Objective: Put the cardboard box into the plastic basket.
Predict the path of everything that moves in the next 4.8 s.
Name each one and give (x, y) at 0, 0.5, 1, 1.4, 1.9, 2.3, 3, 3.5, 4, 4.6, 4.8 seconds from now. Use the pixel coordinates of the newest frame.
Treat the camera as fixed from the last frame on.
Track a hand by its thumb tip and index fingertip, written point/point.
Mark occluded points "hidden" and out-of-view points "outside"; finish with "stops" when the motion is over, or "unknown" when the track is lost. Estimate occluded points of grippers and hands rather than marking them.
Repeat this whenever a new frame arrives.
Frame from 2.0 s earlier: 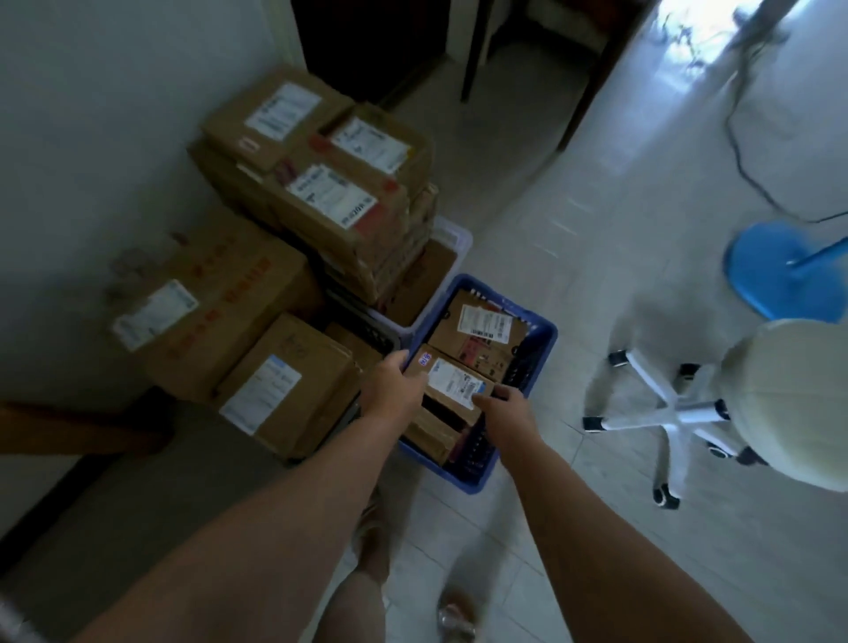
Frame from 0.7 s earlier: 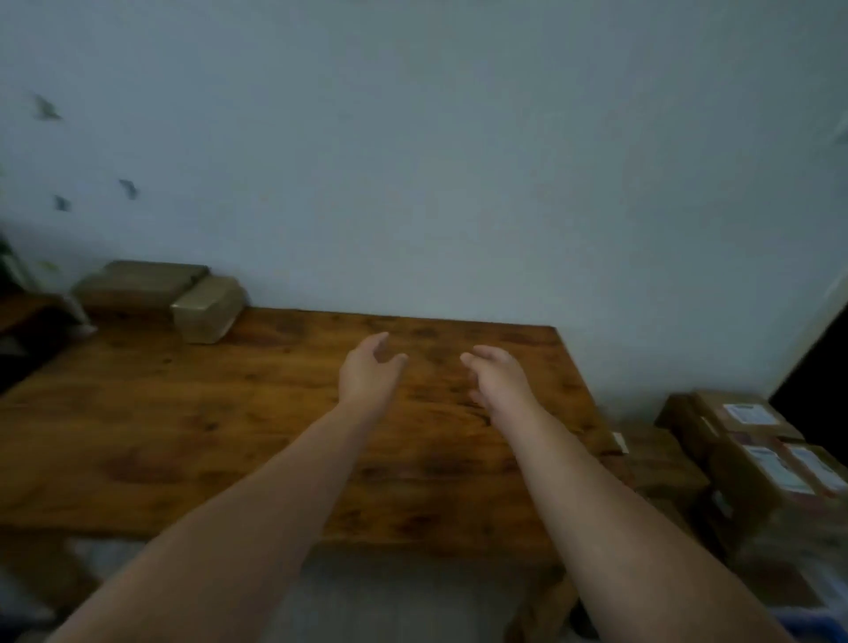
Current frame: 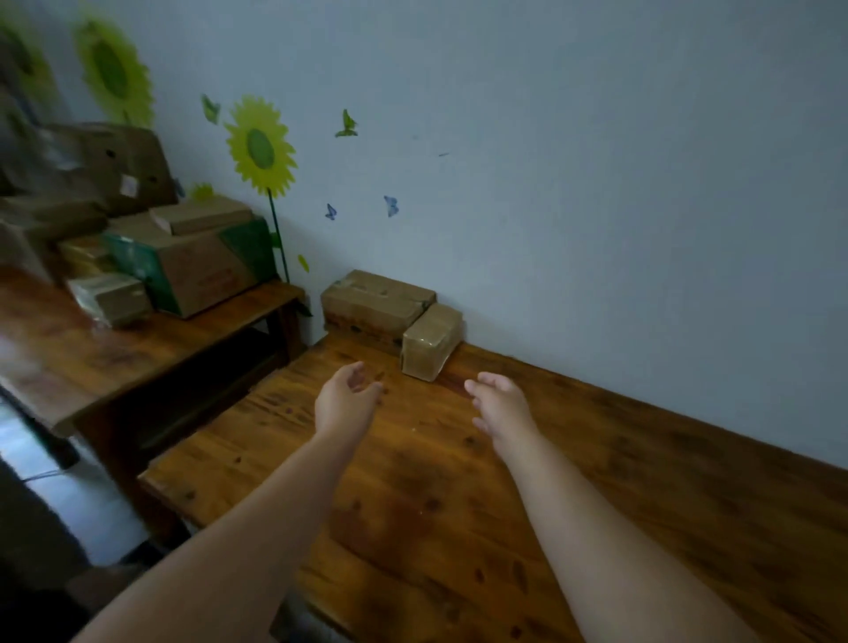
wide cardboard box with green-printed tape: (376, 308) (376, 308) (377, 308) (374, 313) (355, 289) (355, 294) (362, 274) (366, 303) (394, 328) (522, 413) (615, 518)
left hand: (376, 378)/(357, 357) (340, 306)/(328, 298) (330, 292)/(314, 287) (332, 297)/(327, 287) (302, 271)/(297, 250) (291, 272)/(288, 245) (296, 267)/(279, 225) (295, 256)/(300, 266) (321, 289)/(321, 286) (435, 342)/(439, 345) (522, 419)/(528, 420)
right hand: (465, 383)/(475, 374) (405, 315)/(419, 314) (401, 302)/(412, 302) (406, 308)/(422, 298) (387, 276)/(400, 271) (392, 284)/(415, 269) (415, 253)/(434, 254) (438, 245)/(426, 266) (455, 304)/(466, 320) (599, 454)/(624, 449) (738, 620)/(774, 617)

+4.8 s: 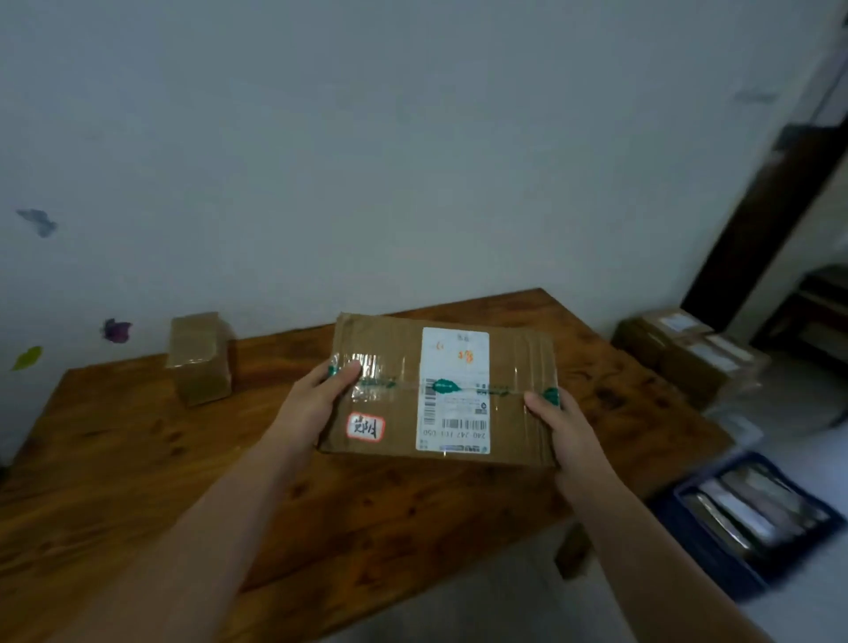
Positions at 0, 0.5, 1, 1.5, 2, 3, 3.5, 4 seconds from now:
wide cardboard box with green-printed tape: (443, 390) (811, 438) outside outside outside (770, 486) (768, 486) (801, 452)
left hand: (358, 362)/(360, 360) (722, 384)/(697, 382) outside outside (838, 380)/(827, 381) (741, 481)/(719, 488) (744, 487)/(729, 493) (776, 419)/(744, 419)
right hand: (520, 393)/(530, 381) outside outside outside outside (794, 470)/(788, 465) (791, 467)/(786, 461) (833, 447)/(831, 444)

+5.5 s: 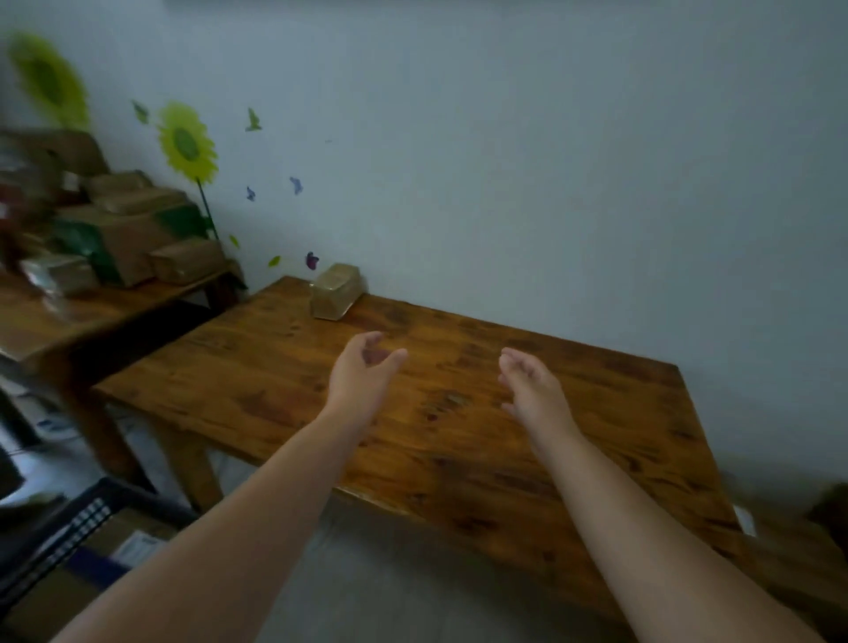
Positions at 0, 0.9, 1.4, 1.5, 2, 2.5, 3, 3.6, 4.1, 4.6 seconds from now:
small narrow cardboard box: (335, 290) (335, 290) (329, 288) (329, 287) (318, 262) (316, 254) (316, 272) (344, 272) (414, 312) (676, 534)
left hand: (400, 345)/(380, 327) (304, 286)/(288, 278) (318, 303)/(312, 298) (321, 304)/(317, 299) (306, 259)/(305, 258) (305, 252)/(307, 246) (302, 240)/(307, 247) (329, 264)/(339, 250) (391, 306)/(409, 288) (655, 511)/(677, 489)
right hand: (503, 352)/(501, 345) (344, 281)/(354, 282) (330, 303)/(336, 297) (330, 303)/(336, 295) (317, 267)/(323, 259) (316, 249)/(327, 241) (311, 261)/(327, 241) (347, 262)/(355, 254) (406, 288)/(443, 299) (712, 527)/(712, 525)

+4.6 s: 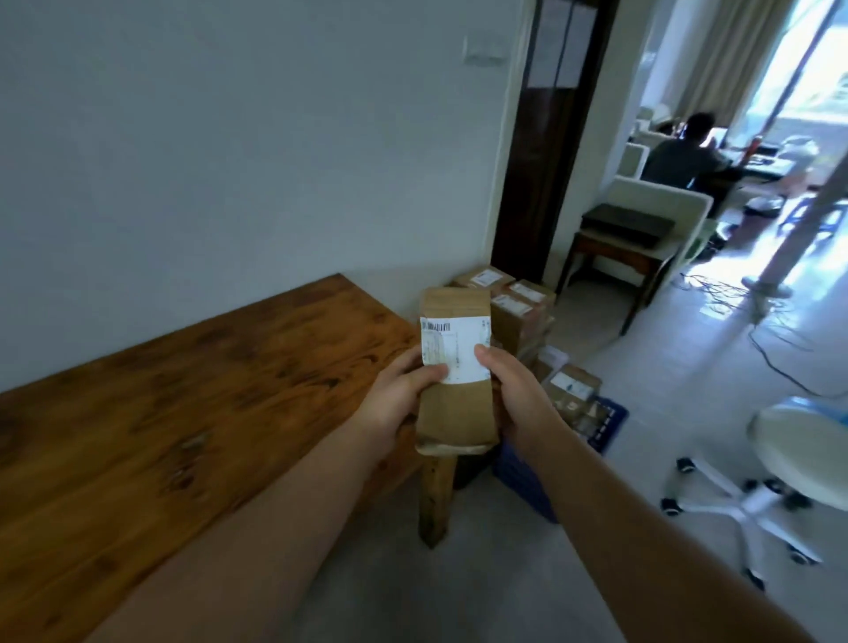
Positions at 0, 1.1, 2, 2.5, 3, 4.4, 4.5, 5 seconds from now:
small narrow cardboard box: (456, 370) (643, 278) (568, 369) (548, 425) stops
left hand: (448, 366)/(442, 344) (637, 279)/(635, 270) (567, 366)/(561, 361) (547, 423)/(541, 423) (550, 423)/(542, 423) (560, 404)/(534, 400) (560, 403)/(534, 399) (571, 399)/(546, 395)
right hand: (472, 349)/(463, 349) (650, 272)/(641, 275) (571, 358)/(563, 356) (560, 416)/(549, 415) (561, 417)/(557, 417) (564, 395)/(556, 379) (565, 395)/(557, 379) (583, 383)/(576, 372)

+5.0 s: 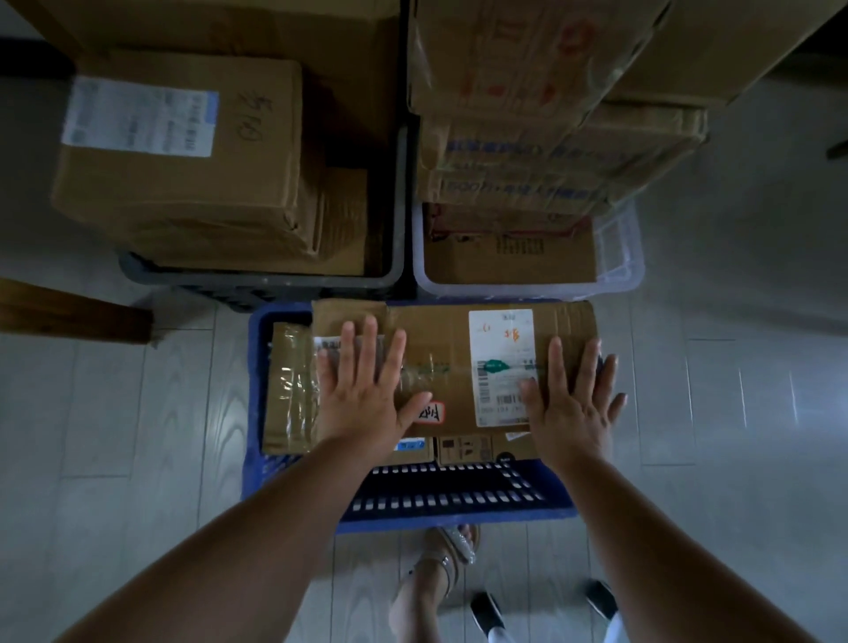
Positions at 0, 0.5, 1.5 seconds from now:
left hand: (427, 387)/(389, 322) (426, 388)/(387, 318) (351, 464)/(330, 388)
right hand: (529, 378)/(561, 337) (529, 381)/(567, 337) (404, 450)/(432, 385)

